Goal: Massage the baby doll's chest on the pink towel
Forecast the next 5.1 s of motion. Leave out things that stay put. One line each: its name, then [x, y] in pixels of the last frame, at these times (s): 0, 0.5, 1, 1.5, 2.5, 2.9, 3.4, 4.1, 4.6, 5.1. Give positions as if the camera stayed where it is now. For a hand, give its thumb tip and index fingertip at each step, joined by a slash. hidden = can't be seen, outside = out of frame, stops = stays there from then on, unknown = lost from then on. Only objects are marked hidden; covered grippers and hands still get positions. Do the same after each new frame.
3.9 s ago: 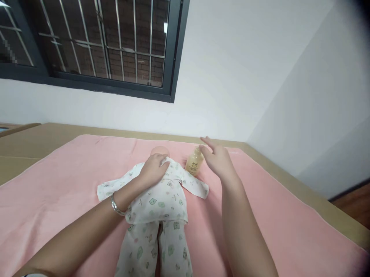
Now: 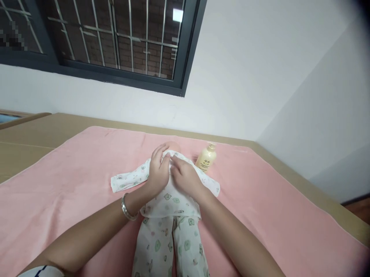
left hand: [167, 153]/[169, 147] [162, 162]/[169, 158] [166, 164]/[163, 157] [170, 166]/[167, 159] [171, 167]/[170, 161] [168, 163]/[168, 163] [171, 166]/[170, 161] [171, 167]/[172, 162] [170, 165]/[170, 160] [169, 165]/[169, 161]
right hand: [173, 166]/[168, 153] [172, 168]/[172, 159] [173, 166]/[177, 159] [176, 161]/[176, 159] [175, 162]/[173, 159] [173, 167]/[171, 168] [174, 163]/[173, 156] [175, 162]/[170, 160] [175, 163]/[170, 158] [174, 166]/[170, 162]

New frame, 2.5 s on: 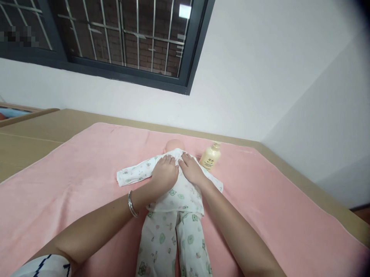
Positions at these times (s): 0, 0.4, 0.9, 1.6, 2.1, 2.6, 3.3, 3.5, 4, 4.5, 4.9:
left hand: [177, 165]/[175, 158] [173, 160]/[173, 160] [176, 163]/[175, 158] [176, 164]/[177, 159] [175, 162]/[176, 158] [174, 162]/[175, 159] [175, 162]/[175, 158] [172, 158]/[171, 159] [172, 160]/[173, 158] stops
right hand: [180, 159]/[178, 157] [178, 164]/[176, 165] [179, 160]/[178, 154] [180, 159]/[175, 157] [180, 160]/[176, 156] [179, 164]/[175, 160] [179, 160]/[177, 161] [179, 163]/[179, 166] [179, 162]/[177, 161] [178, 160]/[176, 157] [178, 161]/[178, 157]

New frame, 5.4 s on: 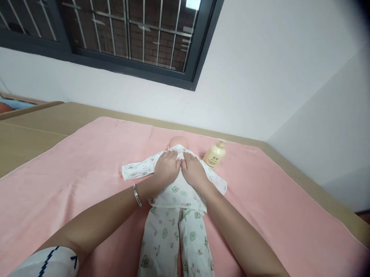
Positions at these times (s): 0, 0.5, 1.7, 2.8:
left hand: [177, 158]/[178, 153] [177, 158]/[176, 151] [185, 153]/[186, 149] [197, 135]/[208, 144]
right hand: [182, 159]/[182, 153] [185, 157]/[182, 146] [213, 147]/[209, 134] [219, 151]/[219, 138]

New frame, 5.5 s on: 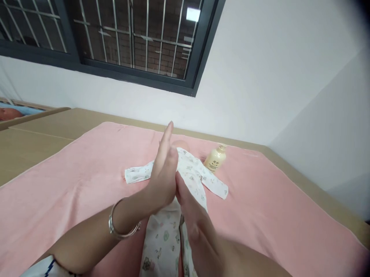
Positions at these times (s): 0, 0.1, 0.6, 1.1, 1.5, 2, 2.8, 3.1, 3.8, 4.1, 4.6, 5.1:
left hand: [173, 147]/[172, 124] [174, 140]/[178, 133] [177, 160]/[181, 155] [175, 157]/[178, 158] [175, 158]/[178, 156] [177, 160]/[177, 159] [182, 165]/[182, 160] [180, 162]/[181, 160] [182, 165]/[180, 157] [179, 161]/[176, 157] stops

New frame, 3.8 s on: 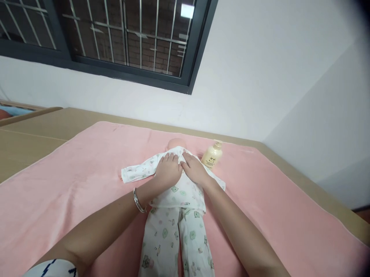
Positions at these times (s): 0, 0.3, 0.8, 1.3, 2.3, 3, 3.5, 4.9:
left hand: [179, 163]/[177, 155] [176, 159]/[174, 154] [175, 157]/[174, 156] [174, 159]/[174, 156] [176, 161]/[175, 156] [176, 159]/[177, 155] [173, 157]/[173, 152] [202, 147]/[203, 146]
right hand: [182, 161]/[180, 155] [181, 162]/[180, 156] [180, 162]/[178, 156] [179, 165]/[178, 158] [181, 162]/[178, 156] [180, 159]/[179, 152] [187, 155]/[184, 152] [219, 147]/[219, 134]

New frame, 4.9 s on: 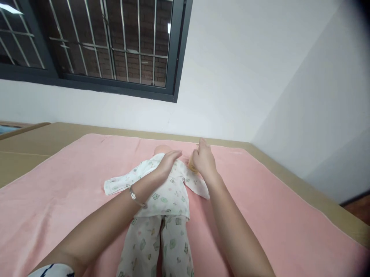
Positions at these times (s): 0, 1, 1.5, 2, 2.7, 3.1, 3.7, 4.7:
left hand: [179, 151]/[183, 150] [148, 144]/[173, 150] [117, 147]/[159, 146] [156, 163]/[156, 150] [151, 163]/[155, 157] [157, 164]/[157, 158] [158, 164]/[159, 162] [160, 171]/[160, 162]
right hand: [196, 150]/[197, 137] [133, 190]/[138, 158] [117, 219]/[135, 166] [154, 171]/[149, 155] [153, 172]/[149, 164] [162, 167]/[167, 161] [161, 171]/[163, 164] [165, 164]/[165, 158]

